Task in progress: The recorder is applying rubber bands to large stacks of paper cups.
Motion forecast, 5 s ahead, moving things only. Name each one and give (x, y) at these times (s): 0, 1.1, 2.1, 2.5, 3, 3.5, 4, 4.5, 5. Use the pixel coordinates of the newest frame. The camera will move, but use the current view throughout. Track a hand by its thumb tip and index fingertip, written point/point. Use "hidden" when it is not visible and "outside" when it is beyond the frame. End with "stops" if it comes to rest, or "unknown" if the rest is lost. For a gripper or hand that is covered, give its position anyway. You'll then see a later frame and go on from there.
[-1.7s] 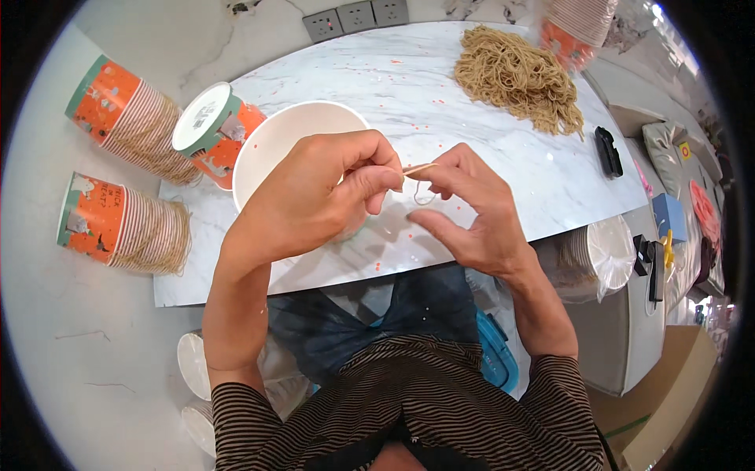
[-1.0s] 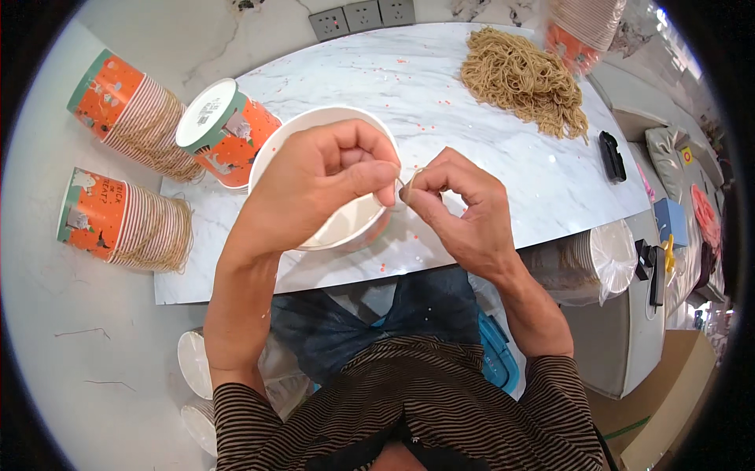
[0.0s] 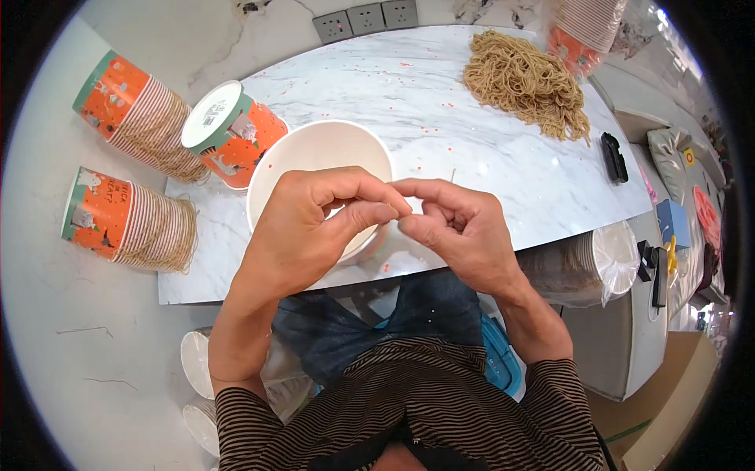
piece of tan twine: (401, 215) (399, 212) (402, 213) (411, 219) (407, 217) (409, 218) (406, 217) (419, 219) (441, 195)
left hand: (385, 208)/(392, 206) (378, 208)/(381, 197) (384, 209)/(380, 213) (386, 209)/(383, 213) (391, 215)/(383, 216) (389, 215)/(385, 212) (363, 200)/(371, 183) (404, 231)/(401, 215) (357, 222)/(363, 214)
right hand: (405, 219)/(394, 197) (405, 225)/(408, 212) (410, 239)/(402, 209) (408, 231)/(410, 200) (403, 236)/(412, 217) (415, 230)/(418, 219) (430, 225)/(432, 218) (431, 221)/(434, 213) (481, 184)/(480, 186)

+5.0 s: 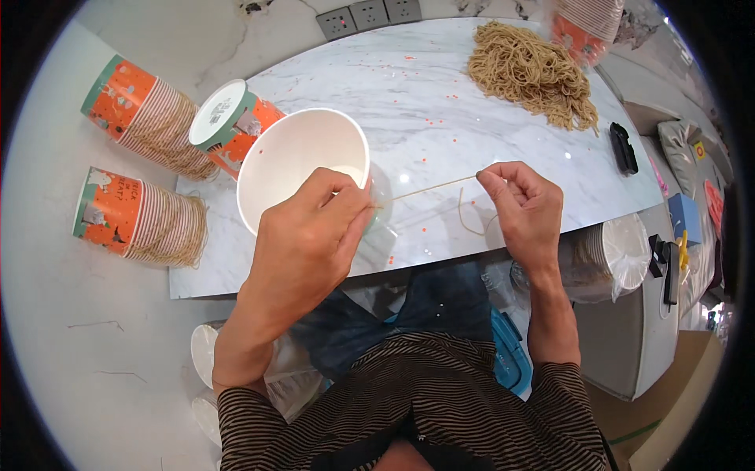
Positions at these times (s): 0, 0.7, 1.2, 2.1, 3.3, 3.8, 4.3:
orange and green paper bucket: (309, 177) (314, 169) (326, 162) (348, 162) (368, 166) stops
piece of tan twine: (442, 185) (431, 199) (486, 145) (432, 153) (440, 187) stops
left hand: (358, 212)/(363, 205) (336, 214)/(347, 191) (297, 205)/(316, 188) (415, 225)/(421, 177) (396, 230)/(407, 188) (401, 222)/(406, 181) (402, 222)/(405, 181)
right hand: (484, 174)/(484, 176) (463, 200)/(468, 201) (640, 170)/(649, 126) outside (448, 214)/(444, 209) (443, 219)/(441, 214) (441, 215)/(440, 212)

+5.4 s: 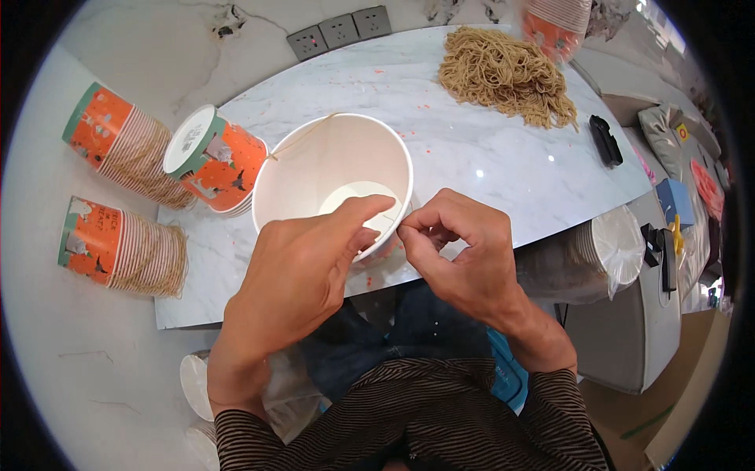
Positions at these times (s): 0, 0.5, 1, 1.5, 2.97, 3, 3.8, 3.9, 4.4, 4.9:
orange and green paper bucket: (334, 188) (333, 194) (308, 202) (298, 207) (305, 190) (304, 189) (307, 209) (307, 214) (305, 214) (298, 225)
piece of tan twine: (399, 221) (398, 230) (380, 227) (346, 234) (332, 218) (330, 216) (362, 204) (365, 210) (364, 216) (368, 207)
left hand: (364, 237)/(376, 195) (376, 226)/(379, 218) (332, 216)/(327, 219) (313, 231)/(316, 224) (300, 209)/(300, 213) (301, 207)/(300, 212) (359, 233)/(366, 217) (364, 236)/(362, 228) (343, 233)/(348, 237) (349, 227)/(358, 223)
right hand: (412, 232)/(412, 231) (409, 236)/(412, 230) (403, 238)/(394, 193) (378, 228)/(364, 204) (375, 223)/(364, 208) (372, 224)/(363, 209) (369, 197)/(368, 205) (368, 196)/(368, 205) (377, 215)/(372, 203) (375, 221)/(381, 222)

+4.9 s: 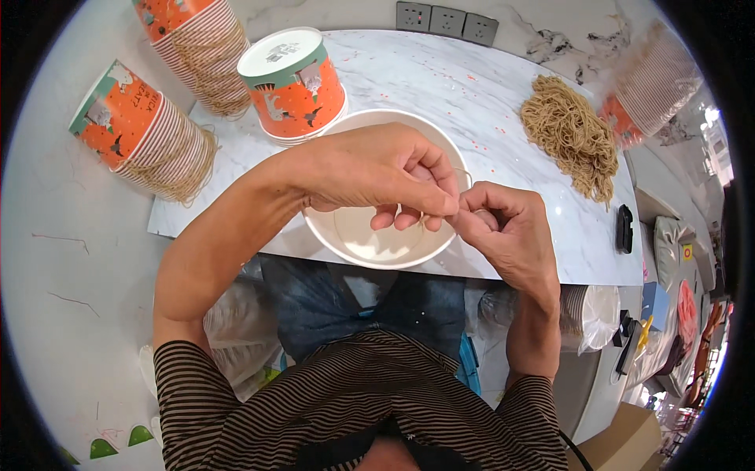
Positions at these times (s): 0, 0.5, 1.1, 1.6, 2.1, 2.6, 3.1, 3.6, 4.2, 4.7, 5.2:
orange and green paper bucket: (382, 188) (403, 191) (375, 187) (369, 186) (383, 172) (380, 167) (392, 162) (385, 153) (388, 157) (383, 153) (390, 159)
piece of tan twine: (455, 203) (436, 209) (422, 178) (437, 187) (444, 185) (442, 191) (450, 187) (450, 185) (452, 186) (450, 181) (449, 180)
left hand: (444, 214)/(444, 213) (390, 217)/(382, 212) (420, 224)/(416, 220) (415, 184)/(419, 189) (416, 217)/(422, 212) (424, 210)/(428, 211) (446, 198)/(443, 196) (445, 173)/(442, 176) (451, 176)/(446, 178) (442, 170)/(437, 172) (439, 153)/(436, 159)
right hand: (451, 216)/(452, 218) (467, 212)/(465, 212) (447, 205)/(445, 204) (437, 210)/(443, 184) (469, 216)/(463, 200) (467, 183)/(460, 182) (463, 170)/(455, 168) (472, 177)/(462, 158) (460, 202)/(459, 183) (471, 195)/(468, 191) (481, 204)/(484, 202)

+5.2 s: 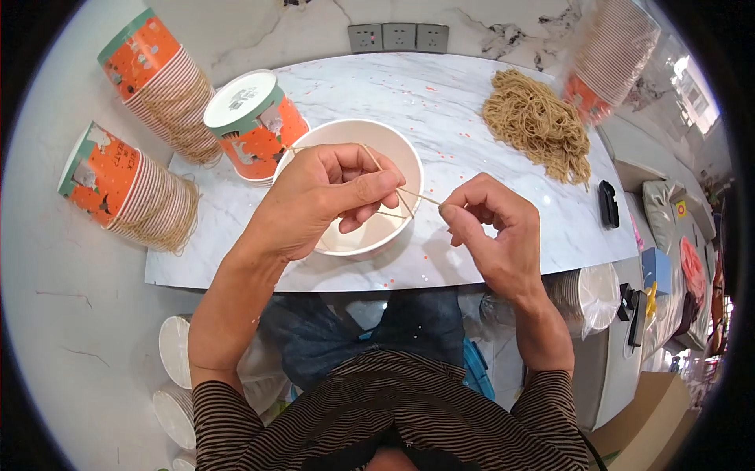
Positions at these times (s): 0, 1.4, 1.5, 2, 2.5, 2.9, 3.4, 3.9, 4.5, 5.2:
orange and green paper bucket: (349, 188) (335, 195) (324, 194) (303, 192) (305, 190) (310, 190) (316, 177) (329, 166) (338, 165) (339, 163)
piece of tan twine: (408, 198) (368, 217) (356, 216) (330, 206) (335, 211) (337, 213) (339, 209) (357, 198) (366, 197) (377, 184)
left hand: (392, 175)/(392, 180) (360, 229)/(357, 193) (352, 222)/(341, 200) (315, 215)/(311, 176) (320, 211)/(325, 208) (319, 207)/(318, 204) (320, 209)/(318, 211) (342, 197)/(342, 196) (333, 204)/(332, 202) (352, 207)/(350, 188)
right hand: (446, 215)/(449, 212) (404, 191)/(356, 184) (390, 196)/(336, 187) (348, 214)/(340, 203) (343, 217)/(350, 215) (349, 223)/(352, 219) (356, 214)/(356, 209) (367, 206)/(367, 198) (393, 195)/(392, 189) (400, 179)/(394, 169)

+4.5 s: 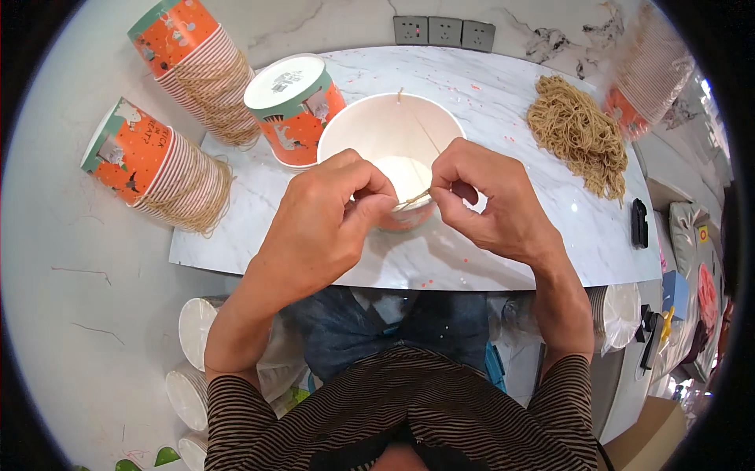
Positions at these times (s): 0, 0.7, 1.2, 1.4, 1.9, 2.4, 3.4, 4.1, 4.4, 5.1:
orange and green paper bucket: (393, 160) (393, 157) (427, 146) (434, 145) (417, 138) (420, 144) (425, 136) (408, 114) (147, 39) (124, 126)
piece of tan twine: (419, 195) (427, 184) (452, 183) (453, 185) (417, 195) (435, 202) (429, 181) hidden hidden (148, 167)
left hand: (385, 200)/(384, 198) (404, 205)/(403, 185) (394, 203)/(394, 195) (396, 196)/(398, 182) (405, 186)/(424, 146) (416, 195)/(438, 176) (371, 155)/(381, 140) (273, 138)/(265, 119) (251, 211)/(245, 198) (177, 208)/(151, 195)
right hand: (445, 196)/(446, 190) (453, 180)/(448, 169) (485, 197)/(515, 164) (478, 200)/(514, 183) (440, 220)/(417, 199) (446, 211)/(439, 197) (468, 223)/(468, 190) (511, 74)/(497, 76) outside (117, 72)/(131, 72)

